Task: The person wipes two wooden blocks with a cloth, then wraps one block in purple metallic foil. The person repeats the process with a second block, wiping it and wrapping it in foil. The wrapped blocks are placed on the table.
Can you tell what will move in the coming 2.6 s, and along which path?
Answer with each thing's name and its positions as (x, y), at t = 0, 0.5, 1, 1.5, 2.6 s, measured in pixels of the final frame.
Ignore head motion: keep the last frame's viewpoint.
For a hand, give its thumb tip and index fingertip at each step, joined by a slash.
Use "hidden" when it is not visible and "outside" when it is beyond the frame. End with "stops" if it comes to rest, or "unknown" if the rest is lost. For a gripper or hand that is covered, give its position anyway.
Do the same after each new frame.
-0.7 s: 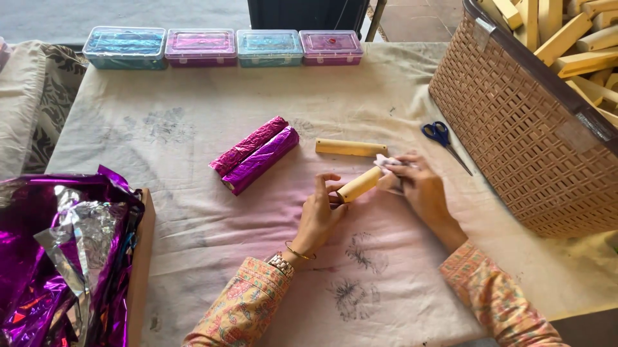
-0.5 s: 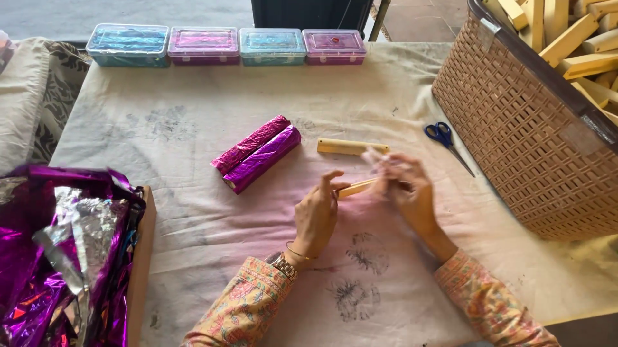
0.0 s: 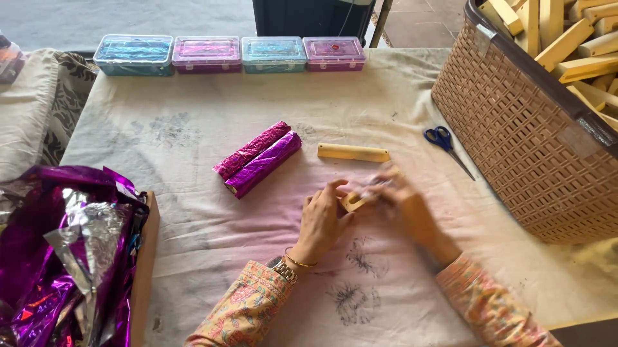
slotted wooden block: (365, 195) (376, 189) (375, 188) (367, 194) (380, 187)
small pale pink cloth: (372, 187) (353, 193) (349, 191) (383, 179) (355, 190)
right hand: (378, 202)/(368, 190) (357, 217)/(348, 203) (357, 213)/(346, 202) (380, 196)/(375, 181) (356, 216)/(346, 200)

